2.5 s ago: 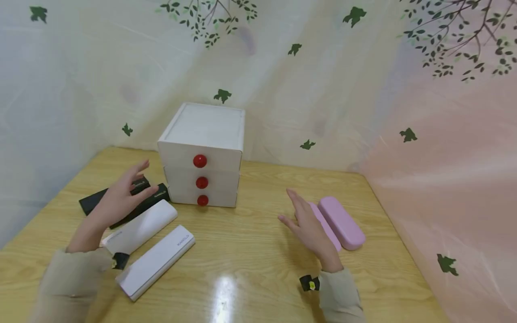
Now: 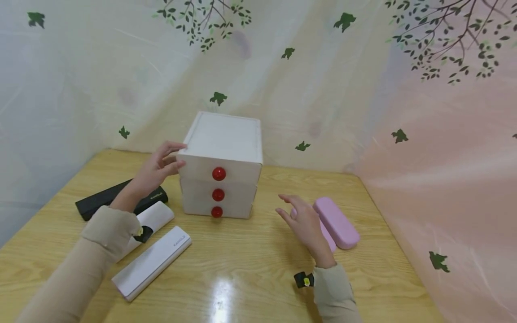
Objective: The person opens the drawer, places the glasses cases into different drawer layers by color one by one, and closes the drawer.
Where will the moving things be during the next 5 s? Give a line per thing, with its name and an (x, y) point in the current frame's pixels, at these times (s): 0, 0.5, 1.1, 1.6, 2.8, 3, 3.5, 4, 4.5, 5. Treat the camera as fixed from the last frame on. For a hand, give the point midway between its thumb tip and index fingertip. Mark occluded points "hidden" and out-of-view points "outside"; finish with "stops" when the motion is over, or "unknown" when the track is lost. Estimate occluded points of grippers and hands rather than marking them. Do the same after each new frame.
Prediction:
white three-drawer cabinet: (221, 166) (231, 171) (244, 176) (252, 179) (258, 178) stops
white drawer with red knob: (220, 171) (230, 178) (244, 185) (252, 190) (259, 187) stops
left hand: (188, 153) (195, 160) (210, 169) (218, 173) (225, 171) (226, 168) (225, 166) (219, 169) (221, 182) (243, 192)
right hand: (278, 202) (284, 196) (291, 188) (292, 180) (294, 167) stops

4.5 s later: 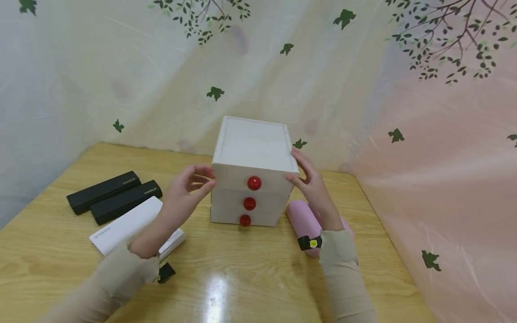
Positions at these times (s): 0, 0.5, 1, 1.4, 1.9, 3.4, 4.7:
left hand: (216, 178) (238, 188) (250, 190) (257, 190) (259, 186) (259, 187) (259, 202)

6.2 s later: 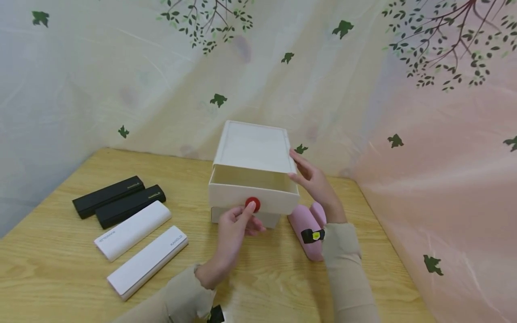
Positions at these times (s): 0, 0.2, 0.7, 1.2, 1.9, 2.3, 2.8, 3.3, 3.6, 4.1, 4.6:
left hand: (257, 208) (257, 208) (256, 212) (252, 216) (252, 226) (252, 229) (251, 230) (238, 230) (224, 230) (209, 234) (195, 238)

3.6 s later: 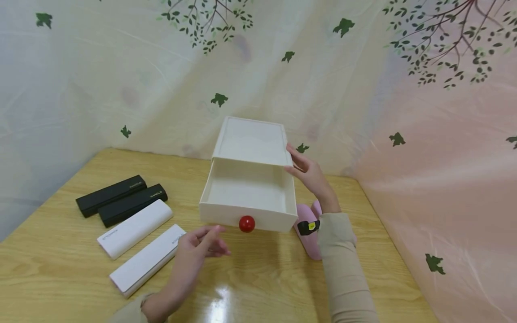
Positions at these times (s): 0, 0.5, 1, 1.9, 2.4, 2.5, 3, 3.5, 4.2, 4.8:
white power bank: (150, 260) (150, 260) (150, 260) (150, 260) (154, 253) (155, 253) (155, 255) (155, 256) (151, 239) (141, 209)
left hand: (224, 228) (209, 232) (196, 236) (173, 245) (170, 250) (169, 250) (167, 253) (166, 254) (160, 238) (154, 211)

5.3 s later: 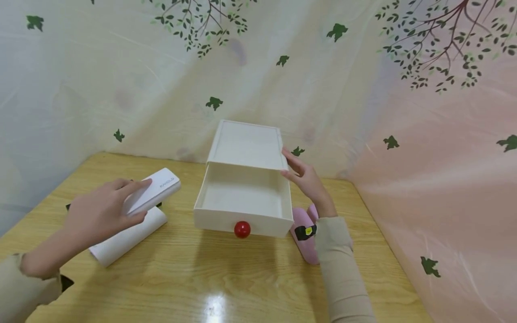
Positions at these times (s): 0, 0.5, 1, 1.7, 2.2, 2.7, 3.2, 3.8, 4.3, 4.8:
white power bank: (134, 199) (154, 175) (197, 163) (238, 178) (242, 188) (248, 192) (247, 195) (246, 196) (248, 189) (248, 183)
left hand: (148, 198) (168, 175) (211, 165) (249, 183) (252, 192) (257, 196) (254, 197) (247, 203) (247, 193) (246, 190)

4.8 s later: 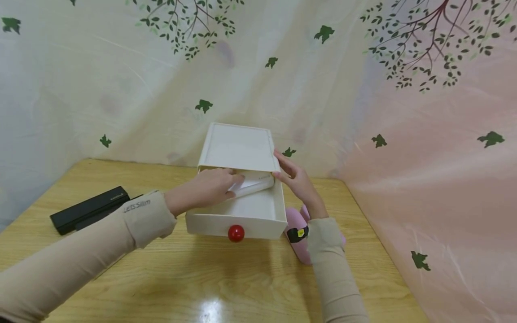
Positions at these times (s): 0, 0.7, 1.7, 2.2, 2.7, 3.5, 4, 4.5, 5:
left hand: (239, 193) (238, 190) (220, 182) (205, 191) (192, 188) (161, 193) (140, 216) (129, 234) (126, 243)

